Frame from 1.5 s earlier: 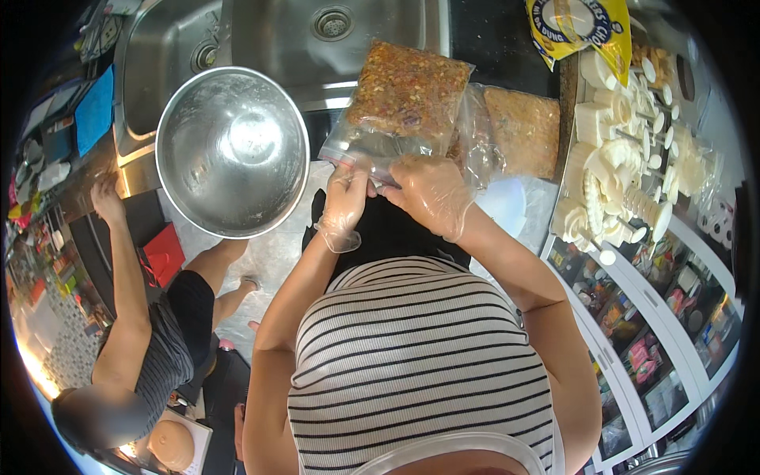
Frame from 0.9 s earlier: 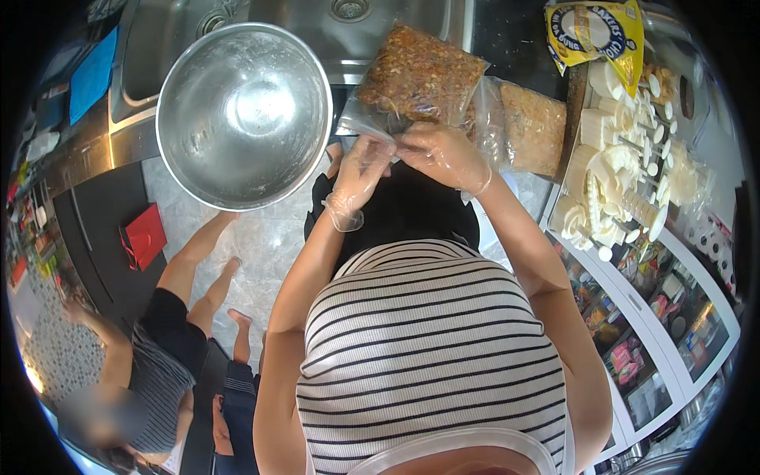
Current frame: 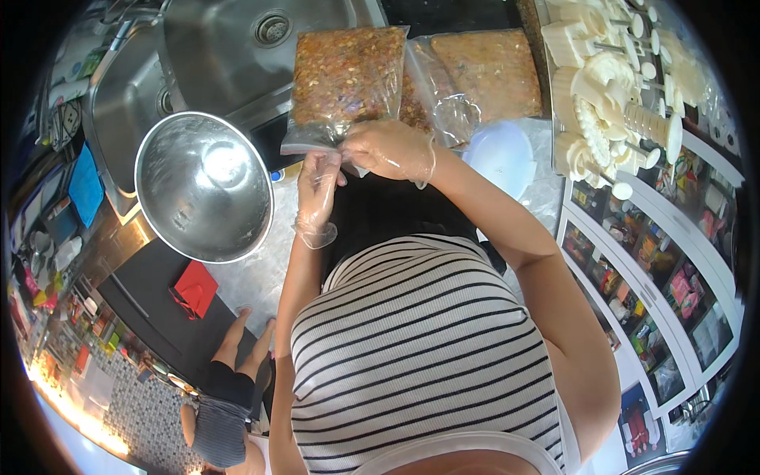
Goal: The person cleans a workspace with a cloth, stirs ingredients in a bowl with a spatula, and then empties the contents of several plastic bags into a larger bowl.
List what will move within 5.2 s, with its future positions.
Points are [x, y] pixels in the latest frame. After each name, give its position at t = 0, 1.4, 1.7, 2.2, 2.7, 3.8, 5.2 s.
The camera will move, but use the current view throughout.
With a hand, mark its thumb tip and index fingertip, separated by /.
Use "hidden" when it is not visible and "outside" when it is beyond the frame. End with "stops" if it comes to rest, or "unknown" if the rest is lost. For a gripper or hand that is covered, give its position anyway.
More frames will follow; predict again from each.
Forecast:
clear zip bag of nut filling: [344, 89] [347, 88] [343, 87] [344, 82] [341, 85] [340, 83] [168, 87]
slab of nut filling: [347, 75] [348, 74] [345, 72] [346, 71] [343, 73] [335, 67] [185, 90]
right hand: [352, 160]/[352, 156] [347, 159]/[350, 153] [349, 155]/[353, 152] [354, 159]/[359, 155] [351, 158]/[354, 149] [363, 122]/[372, 114] outside

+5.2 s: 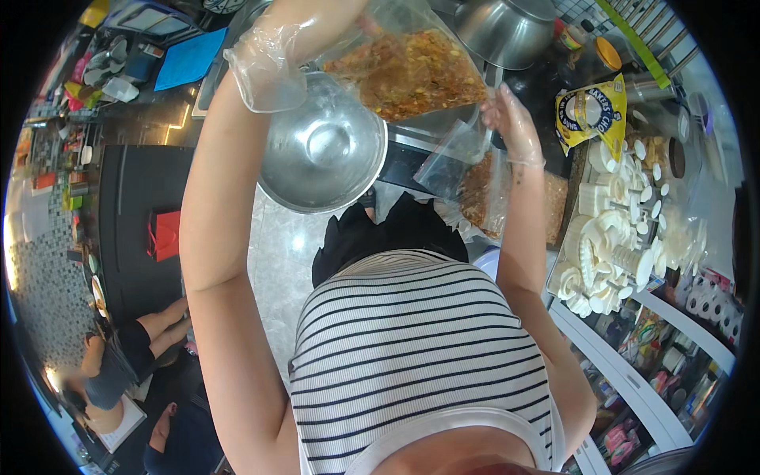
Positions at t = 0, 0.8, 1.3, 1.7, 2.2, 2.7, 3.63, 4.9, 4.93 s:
clear zip bag of nut filling: [404, 62] [404, 48] [443, 51] [408, 74] [358, 116] [370, 122] [336, 113] [374, 78] [371, 80]
slab of nut filling: [410, 74] [409, 55] [437, 61] [416, 69] [355, 115] [342, 116] [291, 111] [248, 143] [248, 143]
left hand: outside outside outside [342, 20]/[354, 6] [299, 135]/[299, 134] [303, 98]/[305, 94] [230, 106]/[239, 102] [239, 76]/[253, 74] [244, 79]/[258, 77]
right hand: [504, 83]/[483, 89] [481, 81]/[470, 83] [497, 87]/[481, 84] [496, 73]/[490, 69] [332, 76]/[339, 76] [325, 91]/[334, 88] [356, 86]/[354, 90] [346, 97]/[353, 75] [346, 101]/[353, 77]

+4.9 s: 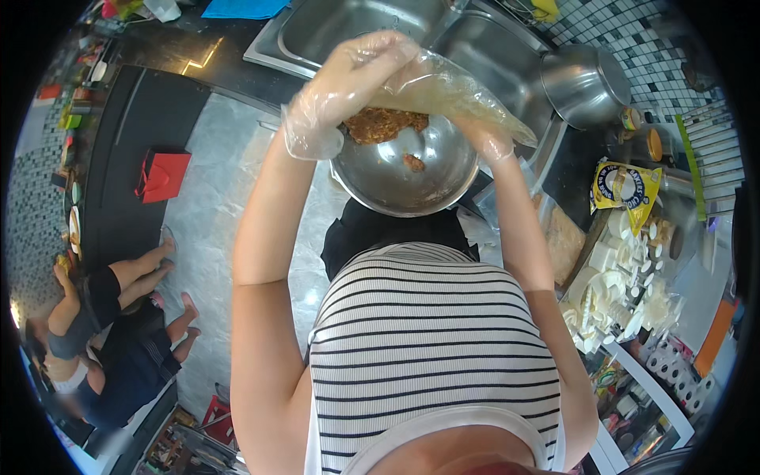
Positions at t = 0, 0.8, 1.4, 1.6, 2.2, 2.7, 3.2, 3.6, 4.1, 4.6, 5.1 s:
steel mixing bowl: [404, 148] [404, 148] [404, 148] [404, 148] [403, 147] [385, 133] [394, 130] stops
clear zip bag of nut filling: [449, 88] [553, 62] [487, 99] stops
slab of nut filling: [384, 123] [384, 123] [384, 123] [384, 123] [401, 157] [392, 143] [400, 143] stops
clear zip bag of nut filling: [515, 224] [515, 224] [515, 224] [515, 224] [515, 224] [515, 224] [515, 224] [521, 215] [515, 221] [517, 223] [500, 209]
left hand: [411, 52]/[420, 58] outside/[609, 15] [447, 40]/[446, 28] [322, 106]/[311, 92] [334, 126]/[330, 125] [316, 123]/[311, 123] [320, 103]/[300, 96] [507, 190]/[487, 168] [491, 186]/[480, 181] [499, 202]/[480, 202] [478, 177]/[469, 181]
right hand: [446, 109]/[455, 87] [575, 101]/[577, 82] [507, 135]/[507, 122] [411, 108]/[409, 81] [439, 182]/[434, 175] [444, 157]/[445, 150] [548, 213]/[556, 213] [524, 240]/[551, 232] [550, 250]/[551, 248] [570, 250]/[572, 250] [576, 245]/[573, 246]

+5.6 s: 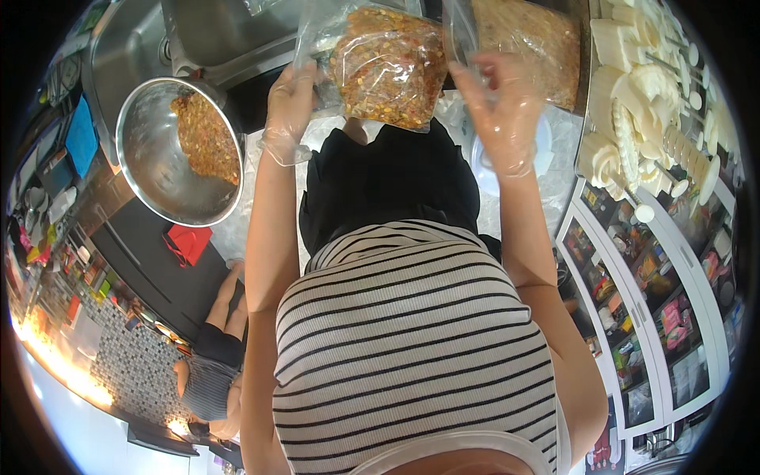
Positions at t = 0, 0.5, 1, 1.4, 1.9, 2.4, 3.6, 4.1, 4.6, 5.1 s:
clear zip bag of nut filling: [378, 67] [364, 67] [342, 33] [396, 49] [405, 54] [406, 60] [405, 54] stops
left hand: [313, 63]/[319, 65] [301, 67]/[310, 72] [333, 79]/[342, 79] [460, 113]/[448, 93] [480, 149]/[483, 121] [486, 126]/[481, 93] [481, 91]/[479, 89] [483, 82]/[475, 89] [484, 83]/[477, 86] [483, 79]/[474, 82]
right hand: [458, 70]/[480, 50] [393, 92]/[394, 58] [388, 94]/[388, 72] [461, 75]/[457, 86] [486, 94]/[497, 88] [499, 107]/[490, 95] [485, 104]/[490, 87] [487, 97]/[489, 84] [492, 95]/[486, 88] [494, 93]/[485, 87]

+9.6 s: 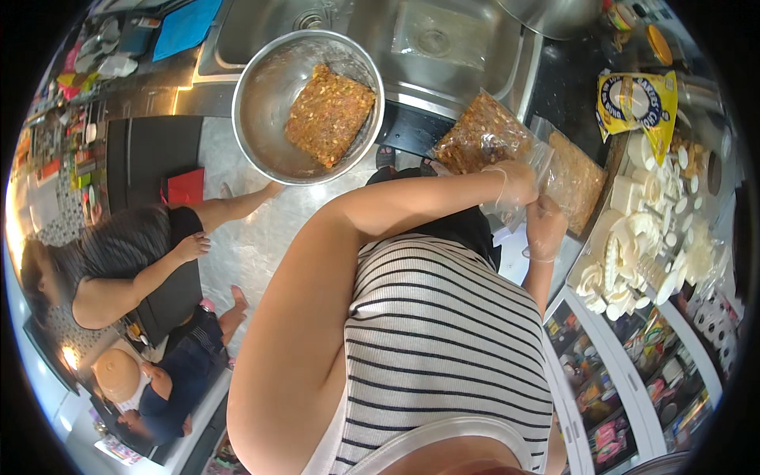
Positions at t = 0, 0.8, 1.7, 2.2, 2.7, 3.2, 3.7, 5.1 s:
clear zip bag of nut filling: [493, 142] [495, 134] [514, 115] [502, 67] [383, 72] [329, 30] [311, 92] [226, 79]
left hand: [525, 194]/[517, 193] [451, 108]/[437, 100] [543, 81]/[542, 68] [622, 36]/[598, 19] [266, 80]/[278, 88] [271, 86]/[279, 94] [264, 63]/[265, 46] [167, 87]/[175, 78]
right hand: [530, 197]/[535, 197] [554, 142]/[555, 139] [559, 127]/[542, 121] [550, 113]/[539, 110] [476, 28]/[482, 28] outside [279, 67]/[305, 47] outside

